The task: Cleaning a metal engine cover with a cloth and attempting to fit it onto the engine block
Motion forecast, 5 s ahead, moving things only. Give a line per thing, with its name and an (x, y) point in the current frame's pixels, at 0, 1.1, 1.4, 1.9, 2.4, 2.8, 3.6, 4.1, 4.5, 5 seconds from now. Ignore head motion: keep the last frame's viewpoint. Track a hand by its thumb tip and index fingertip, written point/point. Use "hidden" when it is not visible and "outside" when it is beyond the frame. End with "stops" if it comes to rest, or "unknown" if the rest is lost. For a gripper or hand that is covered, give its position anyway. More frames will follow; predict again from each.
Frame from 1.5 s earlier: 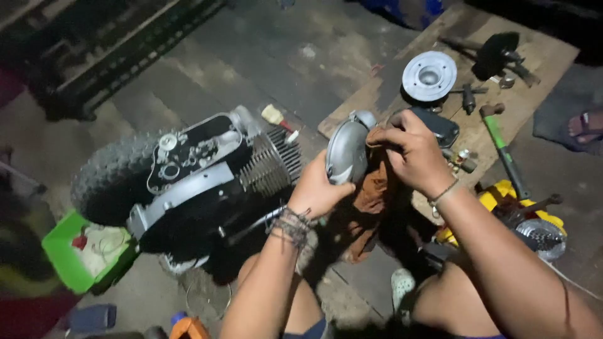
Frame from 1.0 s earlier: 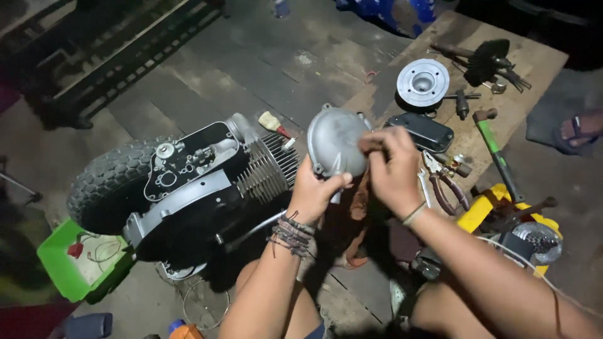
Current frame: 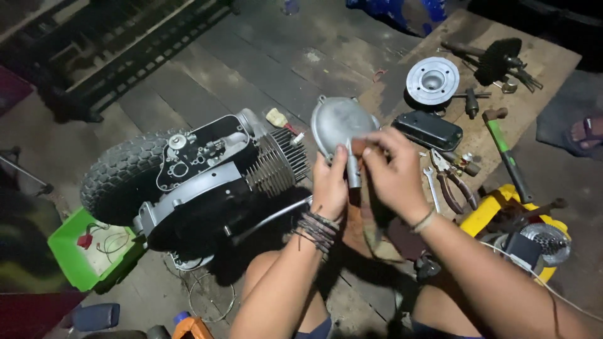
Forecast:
round silver engine cover: (343, 130) (341, 137) (341, 144) (348, 146) (369, 156) (360, 183) (342, 181) (338, 175) (337, 160) (328, 163)
dirty orange cloth: (366, 209) (368, 184) (364, 203) (398, 183) (384, 199) (382, 215) (356, 232) (351, 221) (350, 225) (349, 229)
left hand: (343, 147)/(340, 141) (354, 173)/(338, 158) (359, 182)/(346, 166) (369, 176)/(354, 159) (367, 197)/(359, 172) (332, 150)/(348, 173) (301, 150)/(340, 160) (303, 145)/(343, 156) (300, 148)/(338, 157) (292, 150)/(327, 153)
right hand: (367, 153)/(358, 144) (372, 142)/(371, 126) (374, 145)/(356, 118) (360, 156)/(362, 122) (415, 104)/(398, 123) (372, 132)/(380, 154) (347, 155)/(347, 151) (343, 171)/(338, 159) (335, 177)/(328, 169) (330, 168)/(326, 162)

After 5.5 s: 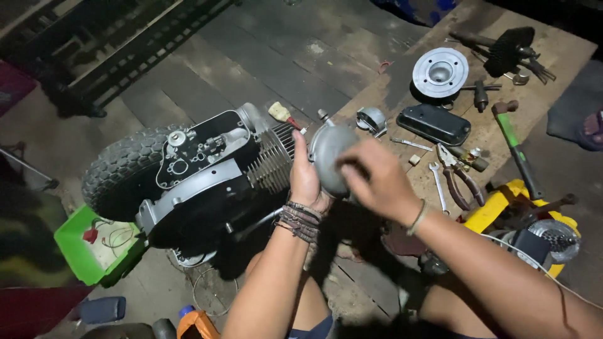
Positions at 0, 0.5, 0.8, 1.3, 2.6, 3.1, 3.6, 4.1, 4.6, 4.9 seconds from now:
round silver engine cover: (334, 158) (340, 162) (329, 158) (334, 149) (329, 150) (358, 151) (357, 177) (340, 165) (320, 152) (349, 162)
dirty orange cloth: (351, 231) (360, 226) (361, 220) (362, 213) (357, 218) (361, 218) (361, 232) (362, 212) (367, 208) (364, 203)
left hand: (292, 129)/(330, 134) (319, 128)/(341, 141) (298, 130)/(320, 134) (282, 127)/(313, 122) (293, 121)/(313, 127) (307, 172)/(311, 136) (307, 129)/(329, 150) (311, 142)/(319, 154) (294, 135)/(304, 150) (328, 146)/(336, 161)
right hand: (345, 167)/(339, 158) (363, 136)/(360, 134) (351, 142)/(347, 139) (376, 136)/(375, 131) (360, 134)/(356, 133) (406, 118)/(395, 153) (380, 141)/(389, 169) (402, 135)/(398, 117) (398, 139)/(395, 119) (376, 133)/(374, 126)

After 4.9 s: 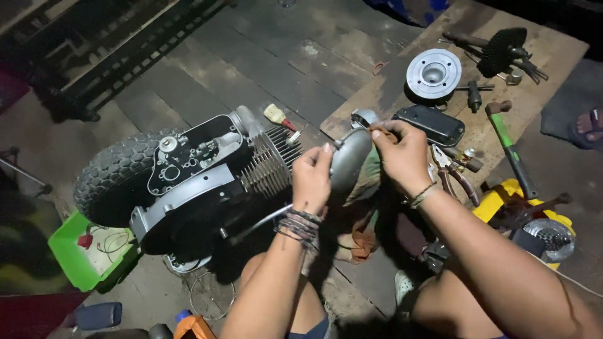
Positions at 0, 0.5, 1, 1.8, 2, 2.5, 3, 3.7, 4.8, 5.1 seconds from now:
round silver engine cover: (349, 165) (348, 167) (342, 171) (347, 170) (348, 170) (339, 156) (336, 162) (367, 153) (334, 162) (327, 155)
dirty orange cloth: (364, 205) (361, 218) (357, 225) (356, 238) (358, 237) (350, 226) (362, 213) (376, 209) (361, 213) (357, 207)
left hand: (328, 148)/(335, 163) (326, 150)/(337, 171) (322, 150)/(338, 167) (332, 147)/(354, 165) (330, 148)/(352, 170) (300, 149)/(331, 154) (279, 146)/(309, 155) (331, 154)/(337, 158) (316, 143)/(330, 160) (308, 138)/(324, 156)
right hand: (375, 136)/(374, 128) (367, 144)/(360, 136) (359, 154)/(355, 145) (355, 169)/(356, 159) (359, 175)/(358, 164) (339, 180)/(333, 175) (370, 153)/(368, 149) (433, 109)/(413, 119) (380, 172)/(389, 171) (363, 154)/(379, 166)

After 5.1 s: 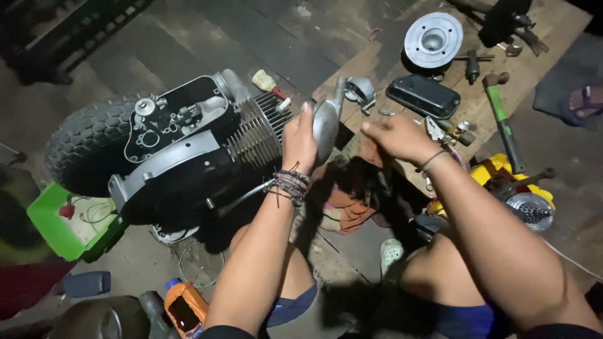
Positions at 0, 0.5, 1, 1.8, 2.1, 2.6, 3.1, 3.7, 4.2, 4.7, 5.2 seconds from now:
round silver engine cover: (325, 128) (330, 138) (330, 138) (334, 139) (342, 137) (330, 135) (333, 133) (314, 121) (315, 127) (344, 137) (331, 132)
dirty orange cloth: (354, 184) (353, 168) (349, 173) (349, 165) (355, 166) (349, 167) (358, 166) (353, 127) (369, 120) (351, 194) (354, 197)
left hand: (305, 109)/(321, 130) (307, 108)/(331, 141) (308, 112)/(330, 146) (313, 114)/(332, 148) (327, 121)/(340, 150) (302, 113)/(328, 143) (303, 109)/(328, 130) (290, 112)/(320, 123) (292, 110)/(315, 121) (301, 111)/(317, 130) (310, 108)/(311, 123)
right hand: (362, 128)/(378, 142) (344, 138)/(355, 112) (351, 138)/(342, 124) (349, 126)/(351, 125) (357, 123)/(355, 114) (354, 120)/(350, 107) (364, 120)/(359, 110) (316, 156)/(312, 120) (322, 148)/(326, 105) (379, 99)/(368, 100) (351, 144)/(356, 148)

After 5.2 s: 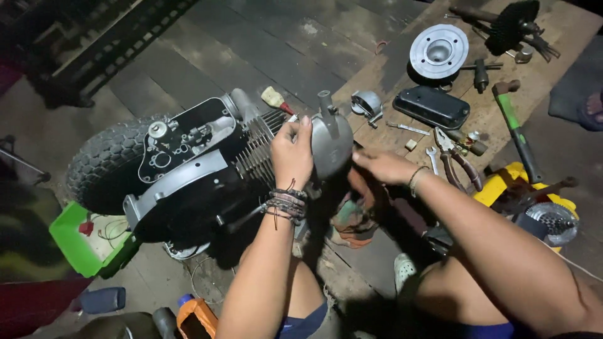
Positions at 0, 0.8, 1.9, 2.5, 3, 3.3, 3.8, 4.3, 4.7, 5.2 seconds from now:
round silver engine cover: (330, 144) (345, 143) (343, 144) (359, 156) (359, 156) (358, 155) (360, 156) (360, 155) (360, 152) (355, 148)
dirty orange cloth: (355, 207) (349, 224) stops
small yellow paste tube: (469, 140) (468, 142) (383, 111) (368, 119) (369, 119) (372, 117) (377, 115) (381, 113) (392, 114) (471, 131)
left hand: (307, 121)/(310, 136) (304, 121)/(322, 123) (306, 121)/(319, 125) (341, 132)/(342, 140) (340, 132)/(342, 140) (339, 133)/(342, 140) (342, 133)/(344, 141) (340, 134)/(342, 141) (331, 128)/(337, 137) (327, 126)/(331, 133)
right hand: (351, 155)/(356, 158) (470, 150)/(475, 145) (386, 119)/(389, 104) (373, 123)/(379, 110) (370, 125)/(381, 108) (375, 121)/(383, 108) (379, 121)/(388, 106) (380, 121)/(390, 106) (383, 127)/(391, 108) (466, 136)/(476, 131)

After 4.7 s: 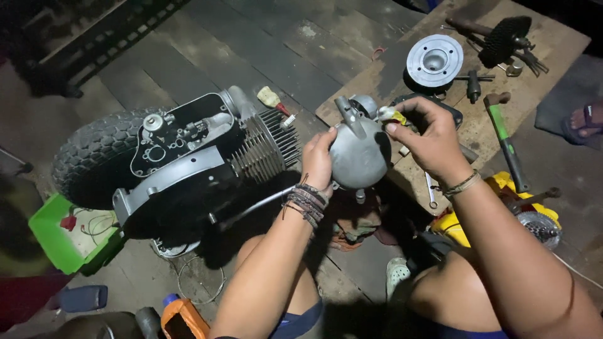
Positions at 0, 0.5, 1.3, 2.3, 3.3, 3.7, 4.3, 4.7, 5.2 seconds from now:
round silver engine cover: (360, 153) (355, 149) (351, 149) (352, 172) (349, 174) (346, 173) (346, 169) (343, 165) (348, 171)
small yellow paste tube: (395, 116) (466, 138) (464, 149) stops
left hand: (332, 128)/(337, 137) (328, 125)/(332, 133) (323, 125)/(325, 133) (332, 131)/(338, 131) (333, 138)/(337, 135) (332, 140)/(336, 133) (327, 139)/(333, 130) (318, 130)/(326, 124) (323, 132)/(332, 128)
right hand: (384, 129)/(392, 111) (460, 143)/(470, 139) (466, 152)/(474, 147) (370, 160)/(352, 147) (371, 160)/(356, 146) (372, 158)/(354, 131) (376, 158)/(351, 128) (368, 165)/(348, 152) (367, 163)/(351, 129)

